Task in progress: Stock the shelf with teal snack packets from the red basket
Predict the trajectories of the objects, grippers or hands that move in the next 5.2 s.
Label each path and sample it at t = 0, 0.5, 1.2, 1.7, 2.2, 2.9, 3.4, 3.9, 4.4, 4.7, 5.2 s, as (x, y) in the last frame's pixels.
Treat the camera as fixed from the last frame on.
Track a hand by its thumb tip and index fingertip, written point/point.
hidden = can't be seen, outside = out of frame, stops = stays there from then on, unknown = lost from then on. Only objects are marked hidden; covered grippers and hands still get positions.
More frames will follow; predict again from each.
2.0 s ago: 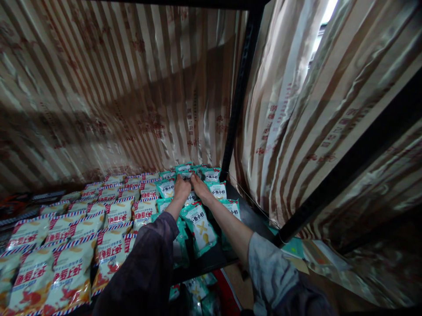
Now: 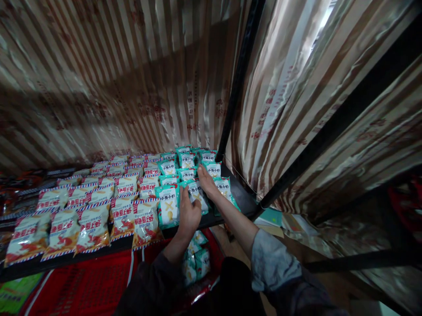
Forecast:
left hand: (195, 200)/(187, 186) (199, 216)/(190, 200) (195, 215)/(189, 198) (179, 248)/(176, 227) (178, 242)/(175, 221) (157, 249)/(148, 228) (149, 237)/(147, 219) (144, 235)/(144, 218) (98, 237)/(88, 224) (101, 230)/(94, 216) (105, 230)/(96, 217)
right hand: (199, 166)/(199, 164) (204, 192)/(202, 184) (204, 195)/(203, 188) (184, 226)/(183, 208) (173, 207)/(177, 193) (158, 234)/(156, 217) (162, 229)/(161, 214) (155, 234)/(153, 216) (131, 233)/(132, 213) (137, 225)/(134, 208) (140, 220)/(137, 203)

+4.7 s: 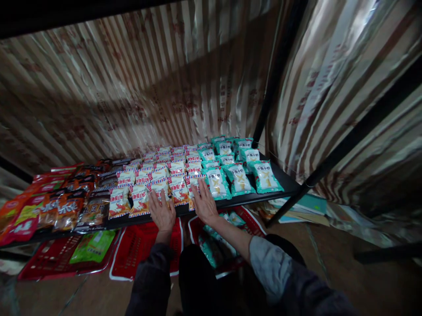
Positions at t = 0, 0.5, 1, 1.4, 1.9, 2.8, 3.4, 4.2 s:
right hand: (195, 198)/(192, 185) (196, 195)/(192, 181) (193, 197)/(192, 183) (192, 197)/(192, 183) (194, 199)/(193, 184) (245, 188)/(245, 177) (251, 193)/(248, 181) (276, 168)/(269, 165)

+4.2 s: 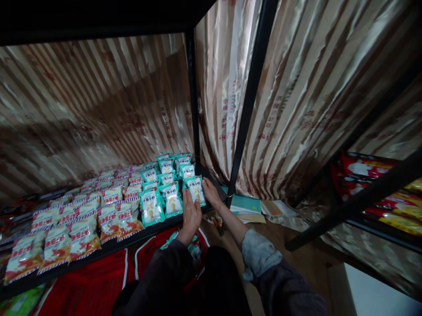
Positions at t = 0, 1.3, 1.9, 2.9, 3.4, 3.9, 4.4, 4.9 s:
left hand: (195, 201)/(188, 190) (191, 187)/(181, 181) (192, 187)/(187, 178) (187, 173)/(181, 167) (178, 165)/(174, 163) (181, 169)/(176, 166) (199, 205)/(195, 193) (193, 204)/(192, 191)
right hand: (203, 181)/(203, 178) (193, 172)/(189, 170) (196, 165)/(193, 165) (192, 159)/(189, 164) (189, 159)/(185, 167) (195, 160)/(190, 161) (198, 176)/(193, 174) (195, 178)/(192, 174)

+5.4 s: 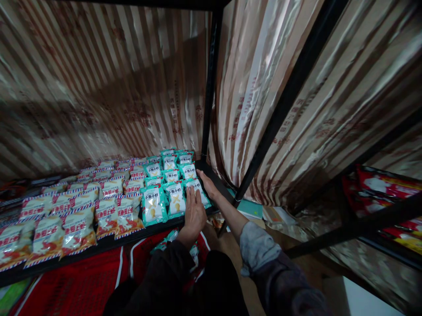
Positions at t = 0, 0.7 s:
left hand: (199, 206)/(198, 191) (194, 215)/(193, 199)
right hand: (202, 172)/(196, 169) (199, 202)/(200, 188)

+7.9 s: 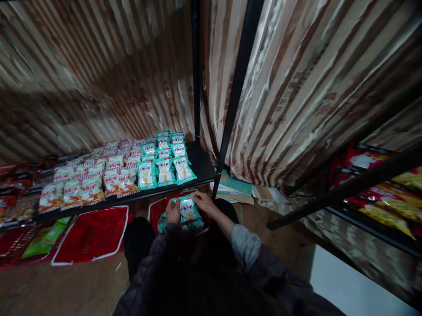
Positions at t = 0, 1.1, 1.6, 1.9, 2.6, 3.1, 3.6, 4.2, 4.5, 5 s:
teal snack packet: (188, 211) (189, 197) (182, 191) (182, 192) (187, 186) (189, 195) (190, 193) (181, 189) (184, 185) (181, 181)
left hand: (181, 199)/(179, 204) (175, 181)/(175, 191) (166, 175)/(166, 185) unknown
right hand: (191, 197)/(189, 197) (194, 180)/(189, 182) (188, 201)/(189, 194) (189, 205)/(190, 197) (191, 201)/(194, 191) (197, 179)/(192, 178) (193, 174)/(193, 177) (190, 177)/(185, 181) (187, 191)/(186, 182) (185, 202)/(186, 181)

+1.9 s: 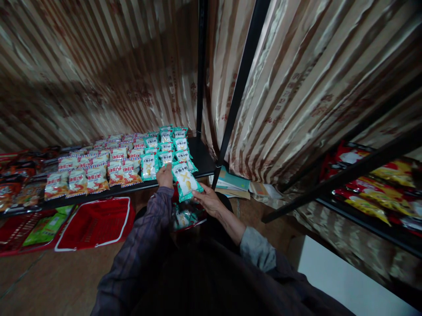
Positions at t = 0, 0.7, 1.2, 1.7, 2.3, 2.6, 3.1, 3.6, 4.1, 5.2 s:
teal snack packet: (186, 182) (190, 176) (193, 183) (193, 182) (184, 179) (188, 175) (186, 171) (191, 183) (193, 183) (186, 174)
right hand: (192, 192)/(193, 187) (194, 189)/(196, 181) (200, 168)/(196, 169) (197, 165)/(196, 168) (193, 168)/(188, 172) (191, 180)/(190, 173) (189, 190)/(190, 171) (198, 165)/(196, 162) (197, 165)/(198, 165) (191, 178)/(192, 169)

